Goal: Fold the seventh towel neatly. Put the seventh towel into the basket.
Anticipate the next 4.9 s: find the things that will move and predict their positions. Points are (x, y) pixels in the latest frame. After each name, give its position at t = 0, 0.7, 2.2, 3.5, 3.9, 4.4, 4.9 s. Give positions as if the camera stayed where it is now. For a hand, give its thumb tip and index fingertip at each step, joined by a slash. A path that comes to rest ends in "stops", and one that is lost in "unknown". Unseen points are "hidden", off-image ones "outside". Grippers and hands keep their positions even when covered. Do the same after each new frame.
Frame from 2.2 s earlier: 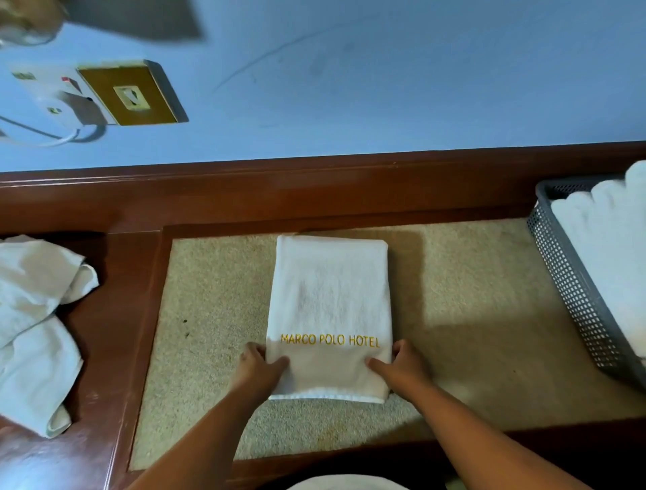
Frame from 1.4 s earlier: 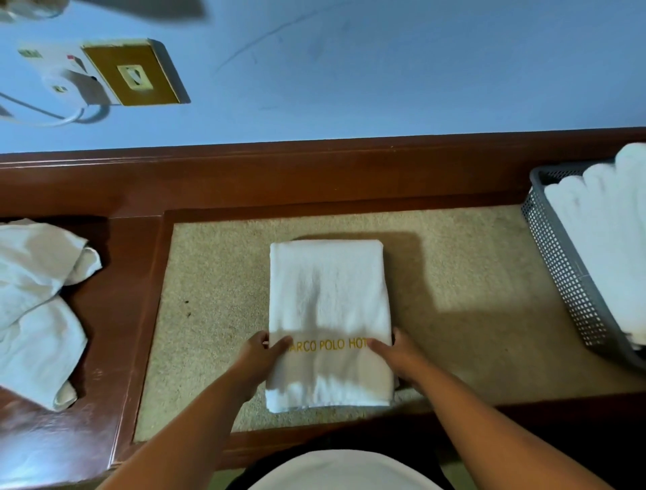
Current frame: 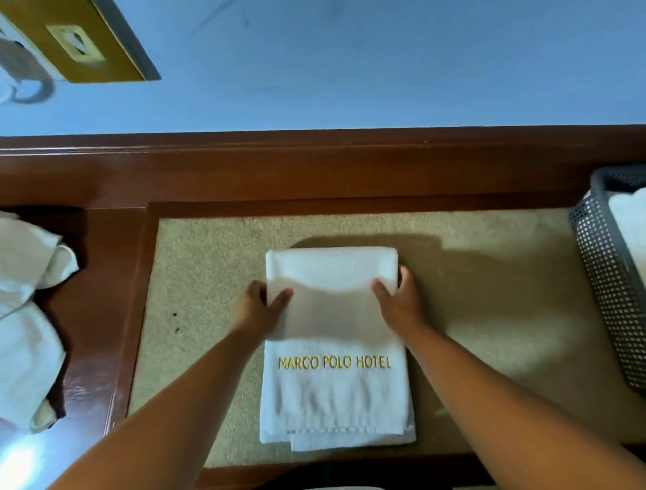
folded white towel with gold lettering: (335, 343) (333, 352) (401, 425) outside outside outside outside
left hand: (288, 291)/(270, 296) (283, 418)/(271, 418) (351, 414)/(354, 388) outside outside outside outside
right hand: (374, 283)/(394, 269) (376, 410)/(394, 402) (476, 435)/(456, 413) outside outside outside outside

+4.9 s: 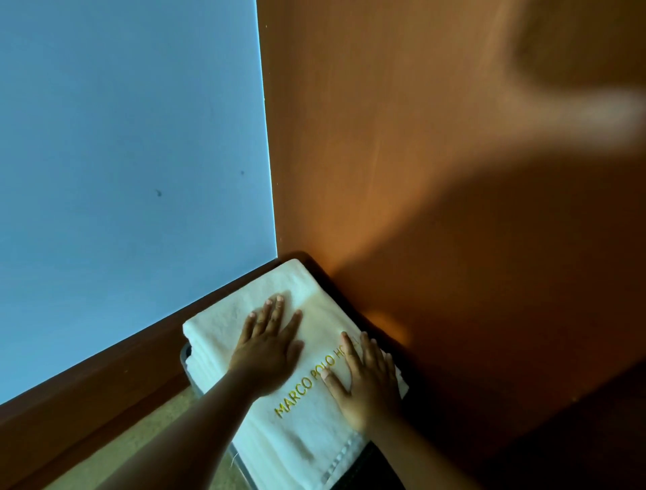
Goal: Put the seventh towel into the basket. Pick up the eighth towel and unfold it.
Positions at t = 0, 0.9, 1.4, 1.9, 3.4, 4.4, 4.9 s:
left hand: (302, 337)/(296, 306) outside/(256, 466) outside unknown
right hand: (327, 373)/(344, 331) outside/(382, 454) outside unknown

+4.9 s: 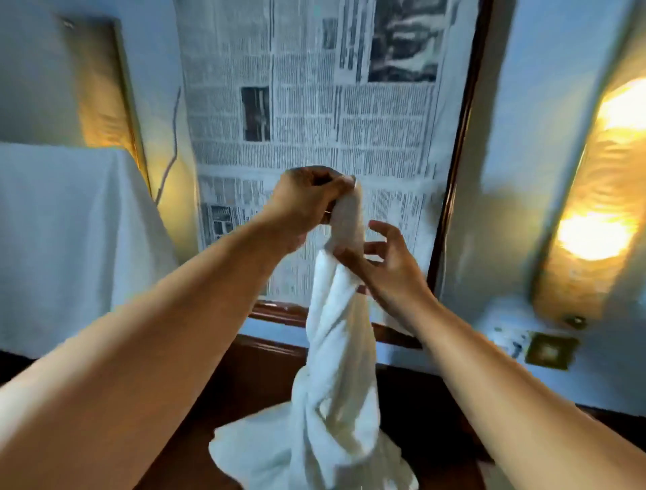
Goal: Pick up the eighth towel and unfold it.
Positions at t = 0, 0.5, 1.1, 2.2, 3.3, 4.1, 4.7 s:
loose white towel: (336, 389) (521, 171) outside hidden hidden hidden hidden
left hand: (348, 187)/(349, 193) outside unknown
right hand: (334, 249)/(365, 221) outside unknown

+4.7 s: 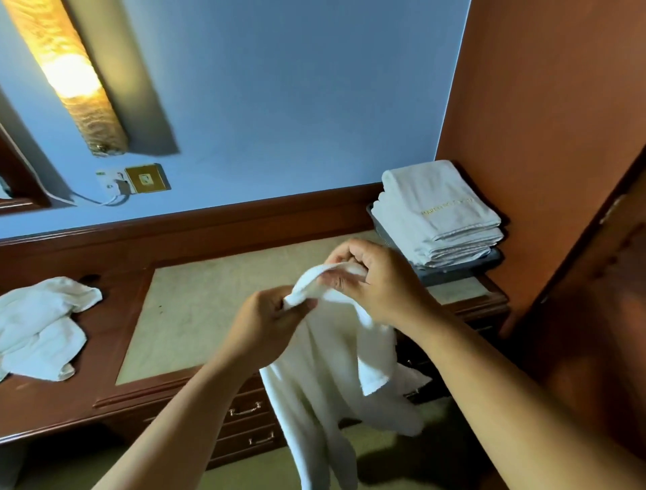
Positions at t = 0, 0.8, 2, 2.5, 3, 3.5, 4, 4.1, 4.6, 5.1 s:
loose white towel: (333, 369) (378, 370) (370, 356) (373, 378) (377, 352) (406, 396) (397, 366) (378, 389) (389, 387) (358, 411)
left hand: (318, 300)/(305, 315) (360, 298)/(353, 283) (355, 290)/(358, 298) (291, 296)/(300, 303) (322, 364)/(314, 372) (377, 334)/(380, 324) (337, 275)/(341, 295) (379, 266)/(375, 286) (310, 361)/(293, 372) (338, 333)/(316, 329)
right hand: (318, 275)/(327, 268) (389, 240)/(385, 245) (409, 229)/(398, 239) (410, 252)/(415, 242) (456, 229)/(447, 236) (383, 276)/(390, 285) (460, 267)/(474, 257) (411, 311)/(429, 251) (491, 242)/(481, 251) (379, 312)/(386, 313)

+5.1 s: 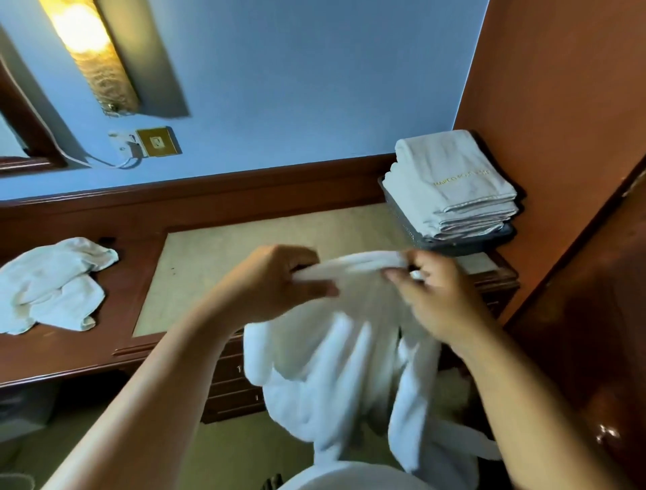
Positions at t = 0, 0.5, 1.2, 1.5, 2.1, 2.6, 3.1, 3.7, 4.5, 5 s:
loose white towel: (353, 359) (366, 334) (341, 319) (333, 331) (309, 324) (341, 357) (329, 346) (332, 333) (336, 340) (377, 367)
left hand: (336, 286)/(316, 284) (281, 230)/(302, 232) (327, 155)/(337, 169) (288, 181)/(272, 175) (237, 189)/(246, 189) (340, 278)/(343, 276) (309, 276)/(297, 237) (298, 239)/(304, 245) (327, 255)/(333, 235) (345, 257)/(344, 243)
right hand: (377, 267)/(385, 269) (440, 263)/(439, 249) (365, 335)/(364, 335) (390, 305)/(387, 312) (384, 363)/(389, 367) (376, 291)/(360, 266) (396, 303)/(390, 311) (390, 302)/(389, 309) (402, 312)/(377, 280) (372, 302)/(366, 293)

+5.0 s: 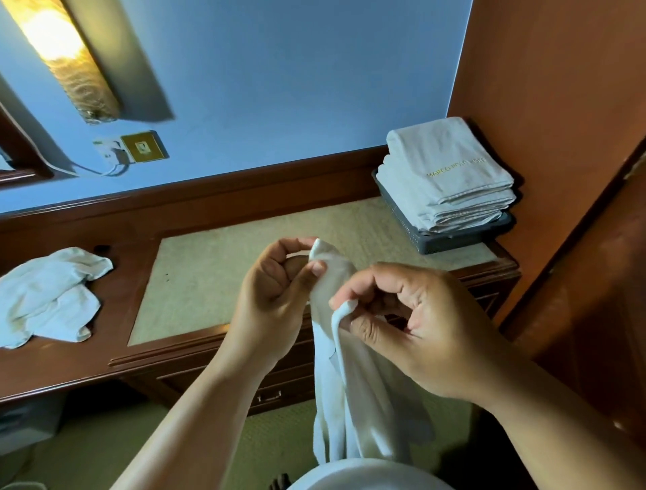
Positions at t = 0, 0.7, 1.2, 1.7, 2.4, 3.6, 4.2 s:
loose white towel: (353, 384) (358, 368) (358, 364) (368, 367) (336, 360) (321, 350) (284, 344)
left hand: (320, 265)/(320, 249) (357, 274)/(358, 270) (346, 303)/(335, 325) (361, 343)/(345, 356) (313, 344)/(309, 333) (144, 400)/(144, 400) (91, 362)/(98, 356)
right hand: (344, 316)/(337, 306) (371, 263)/(384, 263) (369, 254)/(361, 234) (393, 241)/(385, 245) (353, 280)/(340, 285) (439, 227)/(446, 241) (444, 255)/(444, 262)

